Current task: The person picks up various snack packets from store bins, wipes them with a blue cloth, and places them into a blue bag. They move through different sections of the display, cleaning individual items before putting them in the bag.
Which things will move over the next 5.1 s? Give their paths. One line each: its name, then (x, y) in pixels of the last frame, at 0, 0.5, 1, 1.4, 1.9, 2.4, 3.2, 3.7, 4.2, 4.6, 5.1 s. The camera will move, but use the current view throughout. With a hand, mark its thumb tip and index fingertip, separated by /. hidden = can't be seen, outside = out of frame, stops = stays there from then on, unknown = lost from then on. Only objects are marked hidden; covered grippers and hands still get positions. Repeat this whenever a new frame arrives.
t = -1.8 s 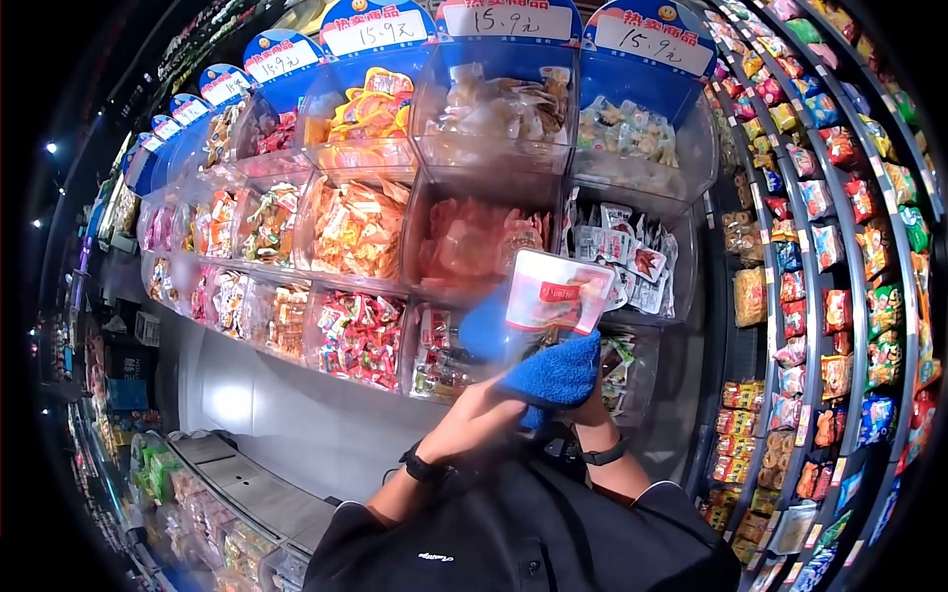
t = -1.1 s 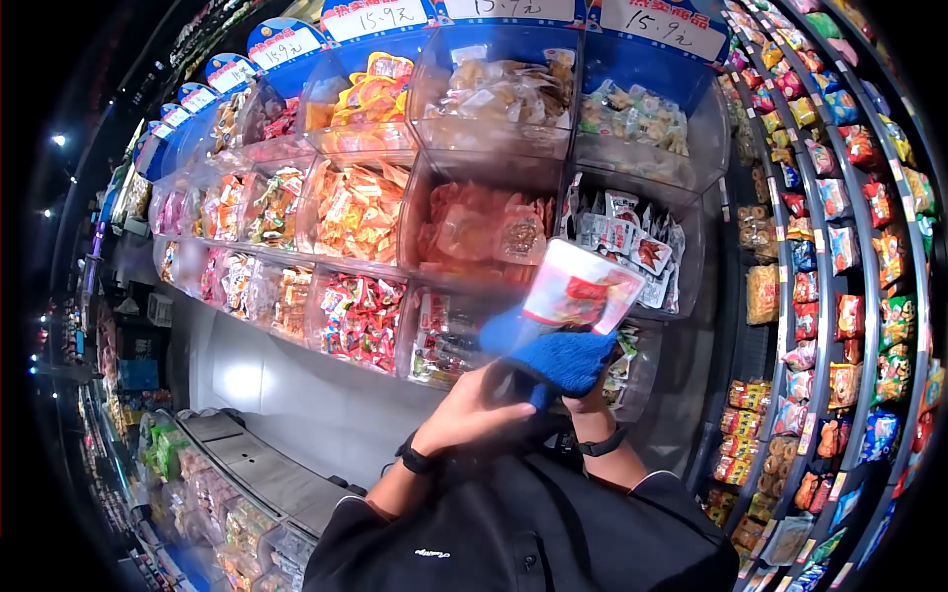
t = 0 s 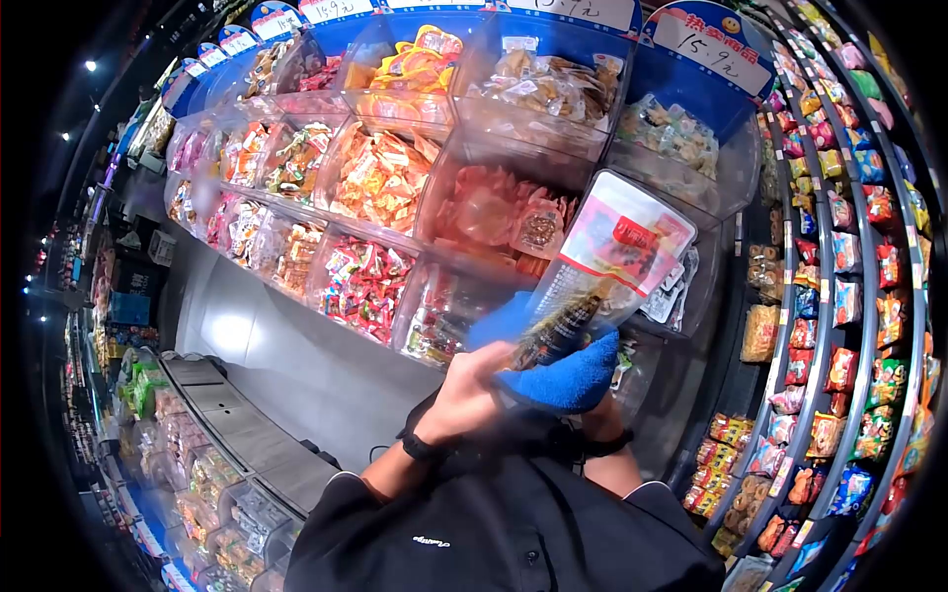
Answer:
blue cleaning cloth: (566, 373) (582, 371) (574, 386) (568, 391) (557, 407) (484, 376) (375, 369) (384, 389) (376, 376) (462, 371) (522, 385)
long clear snack pouch with white and red top: (595, 275) (598, 267) (600, 278) (577, 311) (534, 273) (501, 245) (401, 226) (414, 251) (370, 244) (439, 293) (478, 328)
left hand: (525, 382)/(528, 354) (521, 383)/(522, 353) (526, 392)/(523, 358) (499, 396)/(506, 376) (507, 392)/(492, 389) (416, 355)/(419, 358) (329, 325)/(333, 332) (333, 365)/(351, 333) (326, 327)/(339, 317) (390, 331)/(392, 319) (422, 348)/(424, 338)
right hand: (537, 367)/(544, 326) (537, 354)/(581, 327) (534, 376)/(570, 343) (522, 391)/(550, 351) (519, 391)/(542, 350) (446, 357)/(474, 326) (353, 357)/(378, 324) (364, 385)/(393, 353) (365, 367)/(369, 347) (462, 385)/(485, 373) (537, 401)/(560, 387)

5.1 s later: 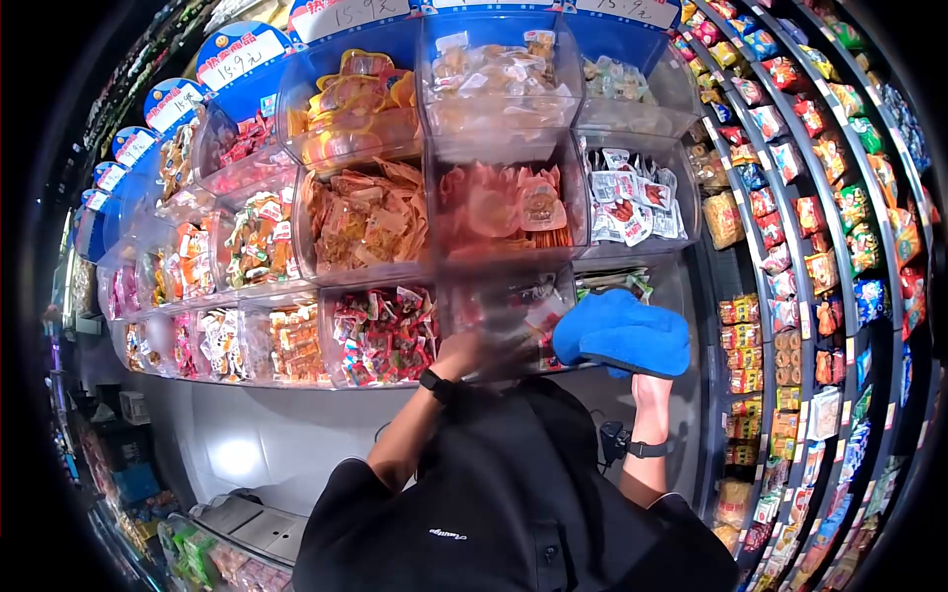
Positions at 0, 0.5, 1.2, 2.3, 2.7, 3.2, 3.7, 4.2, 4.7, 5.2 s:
blue cleaning cloth: (622, 334) (656, 305) (657, 276) (556, 353) (523, 368) (529, 372) (584, 311) (627, 284) (619, 290) (576, 304)
pink rounded snack packet: hidden (505, 202) (498, 199) (512, 338) (492, 403) (510, 393) (538, 299) (509, 230) (488, 212) (488, 212)
left hand: (493, 361)/(487, 352) (498, 229)/(491, 211) (492, 222)/(465, 207) (502, 376)/(488, 337) (459, 410)/(465, 385) (493, 392)/(488, 357) (536, 332)/(541, 325) (504, 244)/(504, 245) (459, 244)/(451, 228) (401, 335)/(376, 317)
right hand: (644, 339)/(652, 318) (672, 306)/(674, 287) (672, 277)/(666, 258) (543, 347)/(547, 318) (492, 403)/(489, 368) (512, 371)/(501, 360) (585, 312)/(582, 294) (638, 285)/(637, 271) (626, 287)/(621, 273) (601, 293)/(598, 277)

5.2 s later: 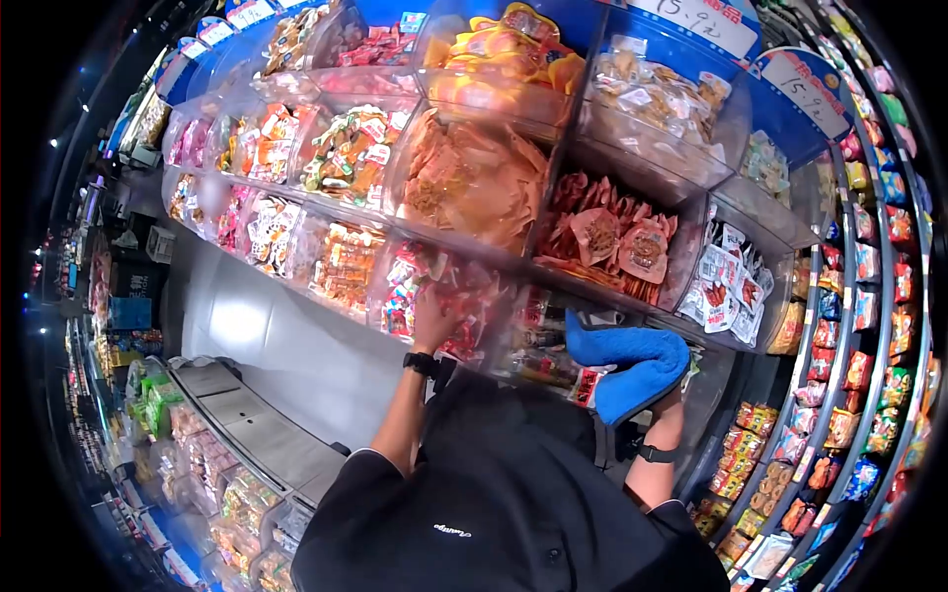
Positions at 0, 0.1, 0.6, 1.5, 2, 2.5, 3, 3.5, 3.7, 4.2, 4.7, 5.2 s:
blue cleaning cloth: (634, 363) (626, 363) (570, 388) (428, 326) (464, 337) (458, 353) (481, 316) (520, 336) (544, 354) (566, 370) (582, 379) (524, 342)
small red, green and white snack packet: hidden hidden (434, 283) (400, 278) (416, 305) (401, 370) (423, 339) (440, 317) (437, 313) hidden hidden hidden
orange snack packet: hidden hidden hidden hidden hidden hidden hidden hidden hidden hidden (478, 177) (469, 285)
left hand: (457, 309)/(440, 281) (459, 303)/(439, 270) (434, 271)/(434, 250) (387, 313)/(397, 275) (401, 335)/(406, 305) (429, 346)/(428, 305) (452, 311)/(477, 314) (437, 323)/(444, 309) (435, 317)/(439, 302) (472, 210)/(467, 196) (489, 218)/(476, 203) (466, 303)/(470, 260)
right hand: (661, 365)/(665, 347) (649, 375)/(655, 357) (576, 417)/(592, 401) (401, 323)/(412, 299) (440, 341)/(449, 321) (421, 365)/(429, 339) (471, 312)/(474, 297) (534, 339)/(543, 327) (557, 355)/(568, 348) (581, 375)/(594, 369) (597, 383)/(611, 377) (513, 350)/(534, 322)

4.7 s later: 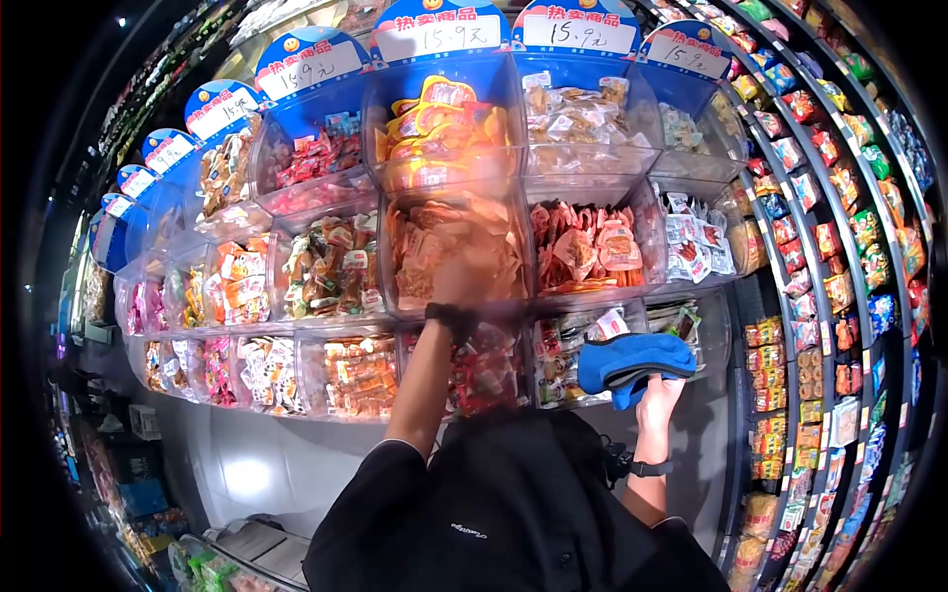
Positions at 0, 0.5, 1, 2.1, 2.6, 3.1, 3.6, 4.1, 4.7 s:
blue cleaning cloth: (635, 363) (584, 355) (550, 379) (538, 377) (544, 381) (564, 359) (611, 350) (612, 351) (601, 335)
orange snack packet: (471, 244) (528, 331) (531, 359) (474, 395) (525, 399) (522, 359) (436, 276) hidden hidden
orange snack packet: hidden hidden hidden hidden hidden hidden hidden (492, 264) (553, 274)
left hand: (495, 276)/(477, 268) (533, 345)/(517, 311) (511, 409)/(499, 348) (461, 416)/(465, 403) (508, 409)/(524, 384) (517, 382)/(515, 384) (444, 279)/(436, 294) (501, 284)/(494, 281) (543, 312)/(543, 291)
right hand: (648, 358)/(657, 348) (580, 366)/(584, 337) (552, 370)/(554, 354) (534, 395)/(528, 374) (538, 394)/(533, 373) (557, 367)/(549, 353) (628, 346)/(627, 328) (635, 350)/(634, 332) (611, 317)/(589, 301)

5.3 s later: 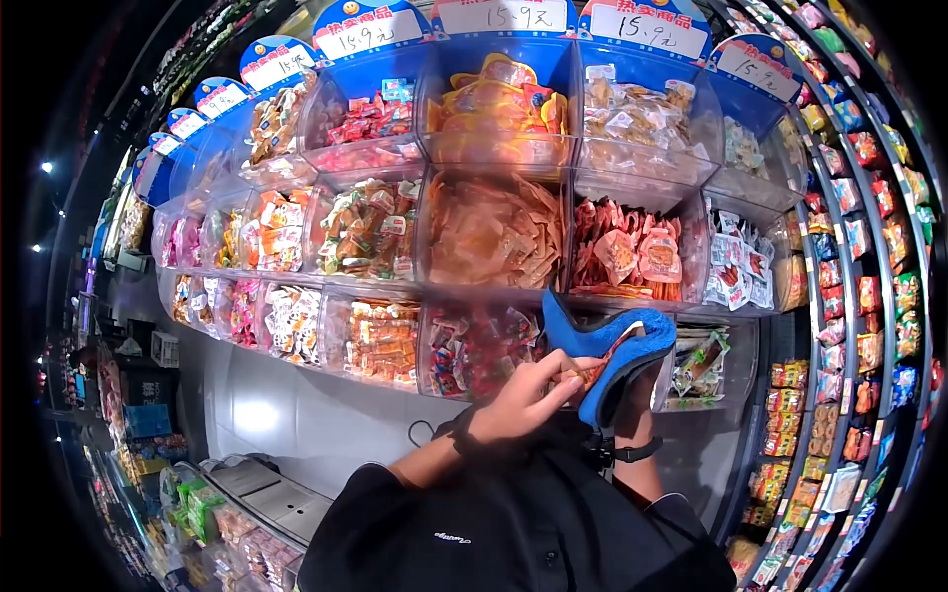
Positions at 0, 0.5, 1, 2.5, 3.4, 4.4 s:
blue cleaning cloth: (622, 352) (610, 367) (624, 357) (581, 393) (599, 337) (628, 335)
orange snack packet: (607, 355) (588, 361) (578, 360) (572, 347) (564, 317) hidden
left hand: (579, 380)/(574, 380) (570, 385)/(567, 370) (552, 370)/(547, 367) (554, 355)/(553, 347) (555, 341)/(561, 327) (530, 237)/(525, 212)
right hand: (634, 344)/(626, 334) (599, 361)/(613, 341) (620, 355)/(626, 337) (568, 372)/(556, 336) (592, 338)/(591, 323) (633, 340)/(632, 329)

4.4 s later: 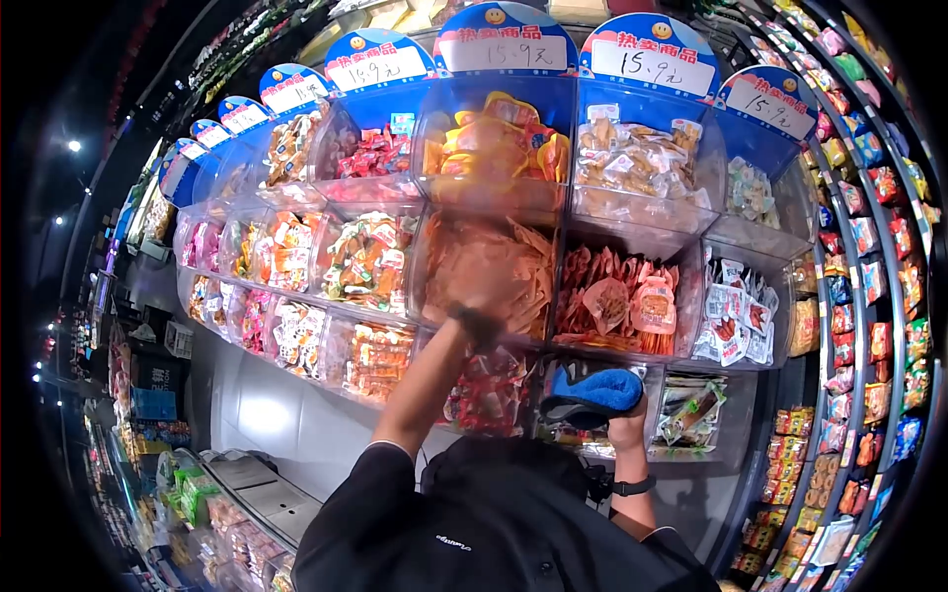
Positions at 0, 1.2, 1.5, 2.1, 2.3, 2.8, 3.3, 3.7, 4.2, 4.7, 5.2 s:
blue cleaning cloth: (595, 392) (570, 385) (589, 380) (499, 393) (432, 395) (359, 394) (306, 380) (328, 373) (322, 372) (363, 383) (481, 395)
orange snack packet: (492, 266) (560, 408) (561, 410) (466, 397) (412, 394) (333, 385) (327, 381) (321, 377) (315, 372) (346, 380) (385, 325)
left hand: (518, 282)/(517, 256) (550, 453)/(552, 447) (551, 439)/(546, 414) (464, 410)/(468, 395) (404, 408)/(408, 395) (324, 402)/(331, 383) (313, 389)/(317, 379) (300, 389)/(303, 377) (297, 379)/(295, 369) (327, 388)/(324, 380) (382, 336)/(387, 321)
right hand: (600, 397)/(600, 387) (584, 389)/(579, 372) (587, 385)/(589, 374) (492, 409)/(488, 396) (425, 413)/(419, 393) (360, 395)/(356, 386) (304, 385)/(305, 368) (325, 375)/(333, 361) (315, 384)/(317, 370) (361, 390)/(360, 378) (496, 405)/(524, 387)

